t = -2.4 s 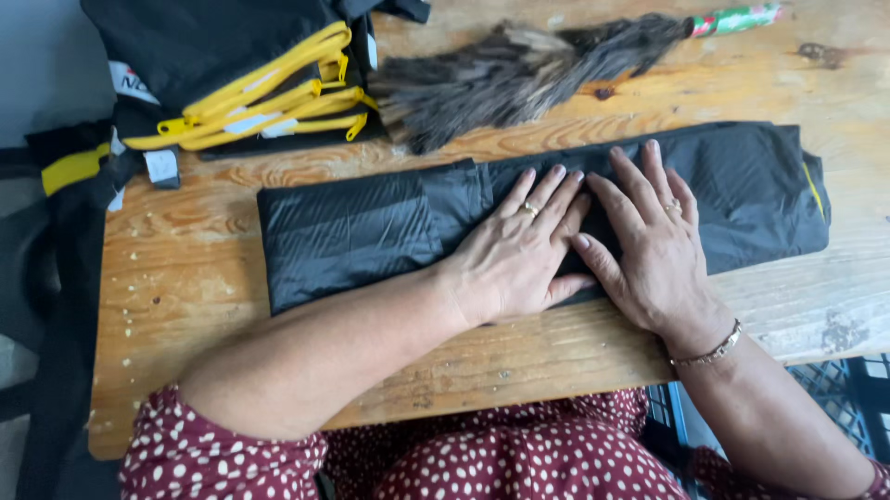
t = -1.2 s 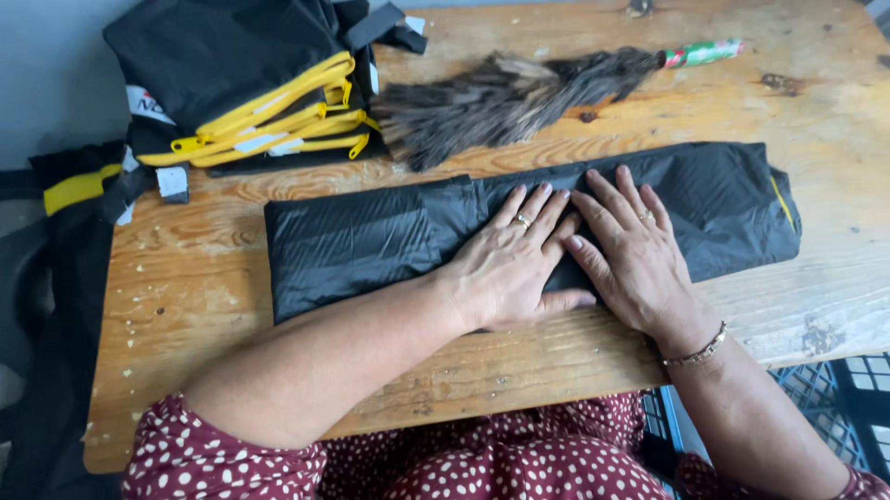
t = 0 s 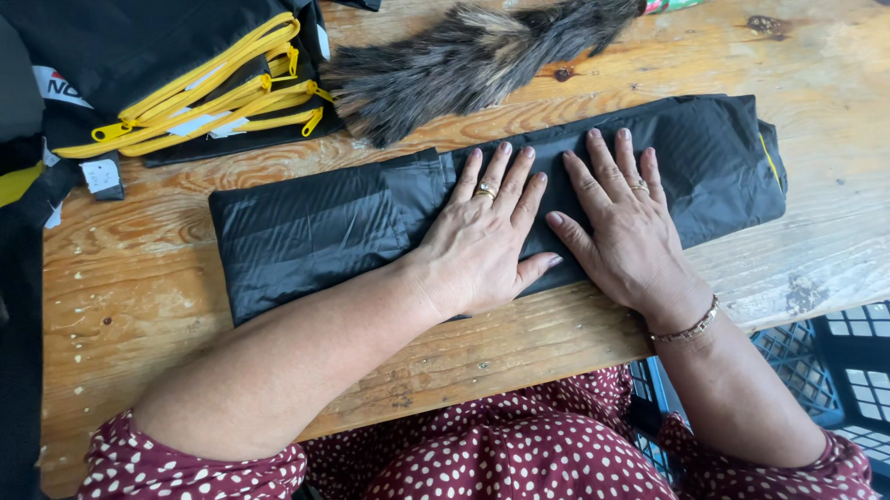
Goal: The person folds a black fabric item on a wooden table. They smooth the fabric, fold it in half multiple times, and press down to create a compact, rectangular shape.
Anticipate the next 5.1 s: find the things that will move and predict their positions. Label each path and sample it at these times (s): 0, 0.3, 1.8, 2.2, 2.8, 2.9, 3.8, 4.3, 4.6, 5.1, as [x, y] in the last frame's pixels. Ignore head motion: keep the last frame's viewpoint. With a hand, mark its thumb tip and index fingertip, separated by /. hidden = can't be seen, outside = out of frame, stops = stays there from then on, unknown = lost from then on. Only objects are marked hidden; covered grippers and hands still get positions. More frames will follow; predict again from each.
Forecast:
black fabric item with yellow trim: [501, 215] [498, 213] [370, 264] [370, 258] [367, 242] [367, 242] [371, 243] [372, 239] [376, 241] [337, 246]
right hand: [550, 219]/[564, 154] [551, 220]/[565, 155] [504, 237]/[517, 158] [534, 236]/[556, 155] [522, 241]/[564, 158] [524, 241]/[564, 159] [628, 158]/[682, 132] [623, 191]/[647, 128] [639, 179]/[673, 101] [494, 261]/[516, 184]

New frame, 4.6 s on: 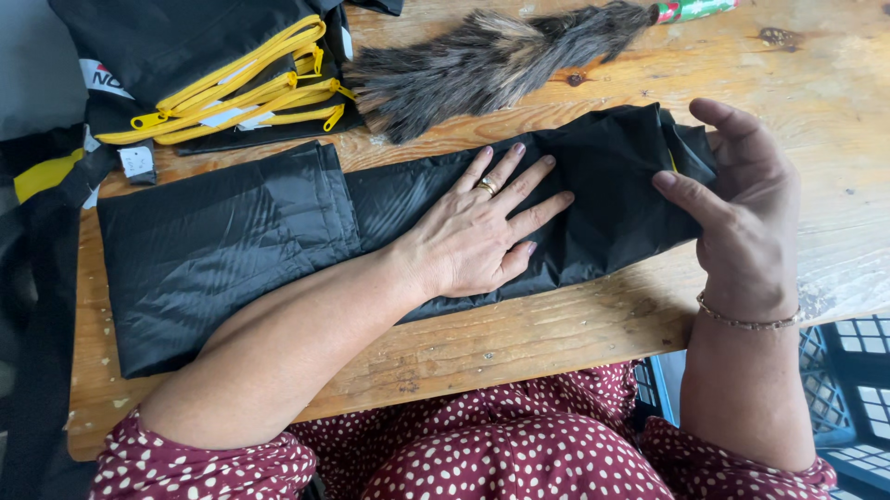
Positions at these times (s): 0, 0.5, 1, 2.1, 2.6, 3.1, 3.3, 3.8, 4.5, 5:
black fabric item with yellow trim: [398, 232] [364, 232] [369, 229] [394, 226] [366, 227] [352, 236] [346, 234] stops
left hand: [548, 244]/[569, 172] [503, 206]/[523, 170] [519, 174]/[488, 122] [559, 259]/[558, 156] [442, 81]/[489, 102] [486, 141]/[483, 133] [453, 143]/[462, 119] [462, 155]/[458, 140] [439, 154]/[450, 144] [440, 152]/[444, 134]
right hand: [656, 184]/[693, 110] [512, 253]/[537, 180] [557, 259]/[575, 197] [545, 262]/[557, 252] [565, 298]/[522, 208] [532, 275]/[491, 225] [537, 274]/[494, 223] [530, 277]/[491, 229] [536, 279]/[494, 230] [564, 286]/[495, 227]

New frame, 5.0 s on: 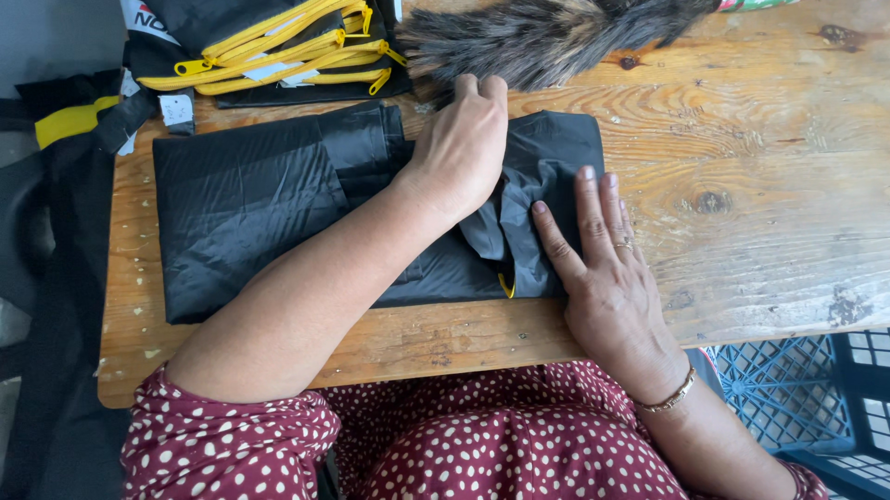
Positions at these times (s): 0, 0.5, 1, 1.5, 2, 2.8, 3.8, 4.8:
left hand: [480, 125]/[487, 107] [596, 248]/[597, 146] [574, 288]/[566, 137] [563, 292]/[565, 139] [571, 138]/[543, 167] [563, 124]/[508, 135] [521, 131]/[497, 124] [521, 125]/[500, 123]
right hand: [598, 271]/[536, 205] [594, 272]/[533, 211] [604, 279]/[610, 243] [601, 284]/[587, 254] [542, 287]/[557, 254] [549, 284]/[547, 261] [516, 290]/[509, 281] [509, 264]/[541, 155]

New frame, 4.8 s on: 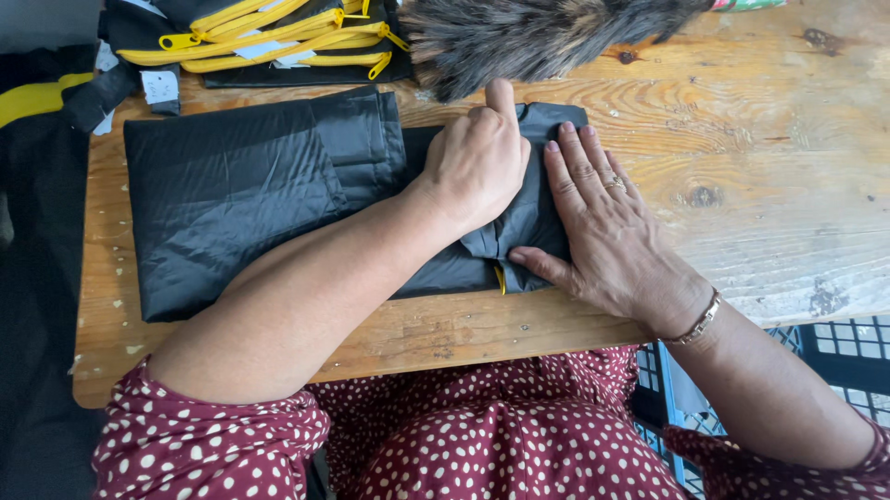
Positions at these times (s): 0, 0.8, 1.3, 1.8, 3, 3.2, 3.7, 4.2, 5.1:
left hand: [521, 113]/[500, 111] [499, 113]/[487, 110] [481, 125]/[491, 121] [492, 106]/[479, 126] [572, 180]/[536, 94] [581, 200]/[536, 98] [499, 283]/[527, 107] [498, 283]/[527, 110] [494, 126]/[472, 42]
right hand: [511, 254]/[545, 143] [511, 249]/[543, 144] [520, 227]/[537, 114] [500, 226]/[520, 113] [520, 230]/[533, 119] [534, 264]/[552, 110] [523, 262]/[540, 117] [544, 183]/[582, 86] [509, 220]/[513, 157]

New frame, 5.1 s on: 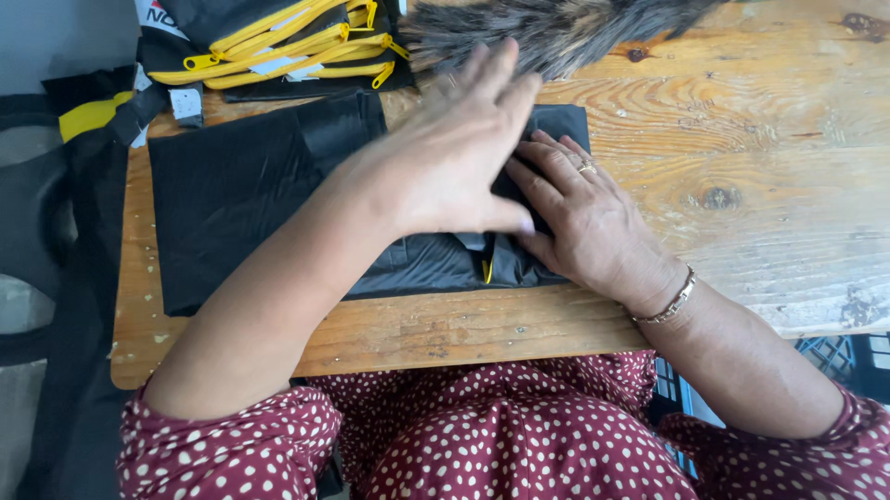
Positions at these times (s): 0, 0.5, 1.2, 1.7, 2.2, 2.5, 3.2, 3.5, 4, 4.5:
black fabric item with yellow trim: [373, 194] [443, 196] [578, 187] [578, 186] [570, 191] [574, 181] [563, 185] [546, 196] [549, 190] [537, 186]
left hand: [478, 135]/[451, 56] [519, 188]/[490, 173] [599, 174]/[643, 96] [605, 181]/[625, 127] [604, 187]/[626, 126] [603, 185]/[611, 137] [631, 205]/[596, 164] [612, 228]/[596, 171] [595, 263]/[581, 208] [552, 255]/[538, 202]
right hand: [500, 225]/[502, 164] [631, 182]/[605, 133] [655, 150]/[647, 129] [654, 149]/[649, 125] [728, 116]/[798, 97] [714, 140]/[788, 122] [673, 155]/[767, 89] [650, 158]/[708, 100] [666, 127]/[753, 69] [666, 129]/[752, 73]

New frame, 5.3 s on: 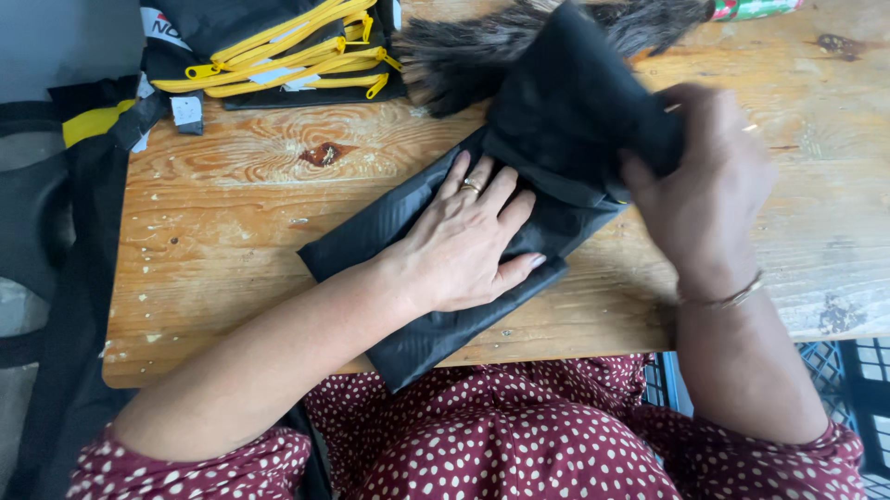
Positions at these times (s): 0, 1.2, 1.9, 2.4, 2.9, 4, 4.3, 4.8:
black fabric item with yellow trim: [503, 206] [496, 202] [489, 189] [492, 188] [493, 193] stops
left hand: [527, 274]/[521, 205] [563, 236]/[534, 179] [543, 208]/[525, 177] [550, 229]/[522, 214] [493, 28]/[436, 101] [559, 74]/[504, 74] [553, 76]/[513, 72] [538, 67]/[523, 45]
right hand: [663, 132]/[718, 81] [580, 182]/[586, 158] [579, 178]/[563, 153] [569, 182]/[548, 159] [572, 180]/[547, 162] [580, 216]/[566, 171] [673, 104]/[661, 87] [603, 251]/[597, 116]

